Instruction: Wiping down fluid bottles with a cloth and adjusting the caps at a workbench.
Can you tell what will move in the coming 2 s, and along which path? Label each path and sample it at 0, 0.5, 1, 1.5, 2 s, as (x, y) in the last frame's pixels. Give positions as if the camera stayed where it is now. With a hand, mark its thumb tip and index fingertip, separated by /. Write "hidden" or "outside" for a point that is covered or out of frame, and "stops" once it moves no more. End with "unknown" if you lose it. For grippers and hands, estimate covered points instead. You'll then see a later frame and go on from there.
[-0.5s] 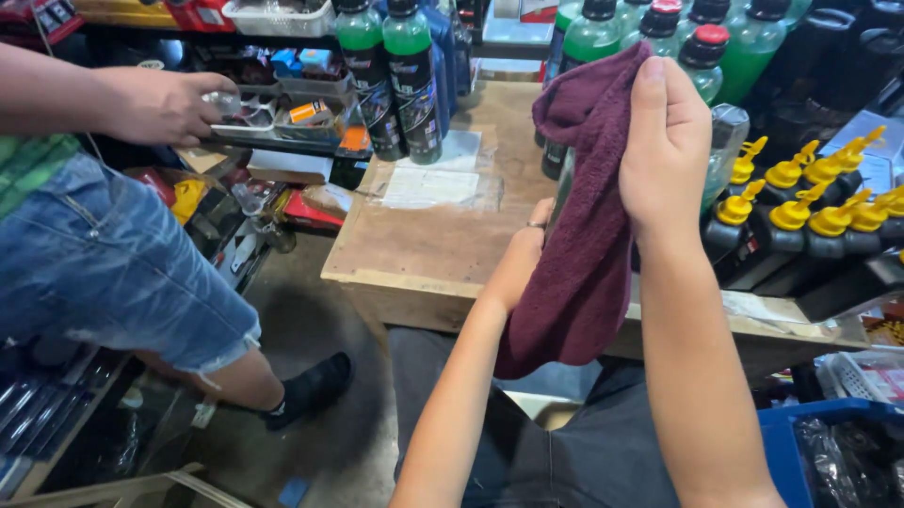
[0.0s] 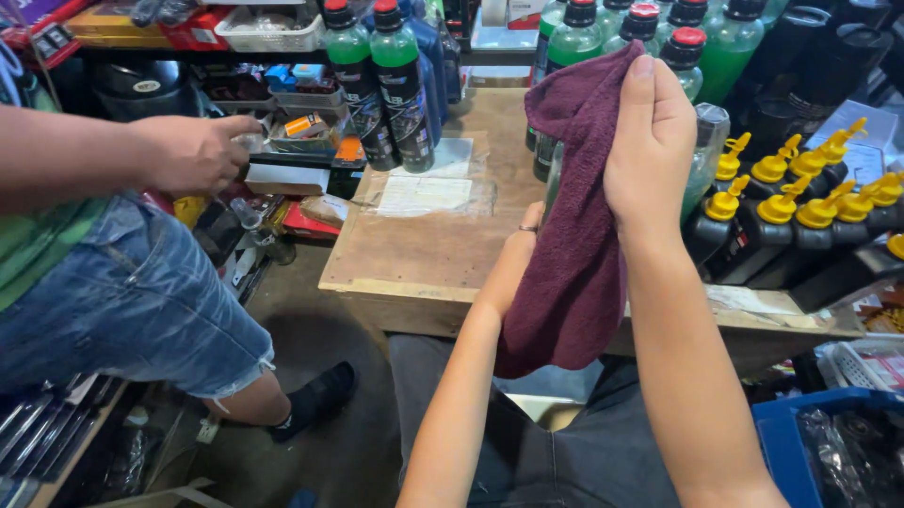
maroon cloth: (572, 226) (584, 231) (589, 280) (586, 286) (581, 286)
green fluid bottle: (558, 181) (562, 188) (551, 216) (560, 223) (557, 224)
left hand: (568, 240)/(563, 198) (574, 253)/(571, 206) (576, 265)/(568, 214) stops
right hand: (641, 69)/(605, 90) (654, 96)/(700, 47) (548, 136)/(543, 93) (554, 134)/(561, 98) (562, 129)/(574, 86)

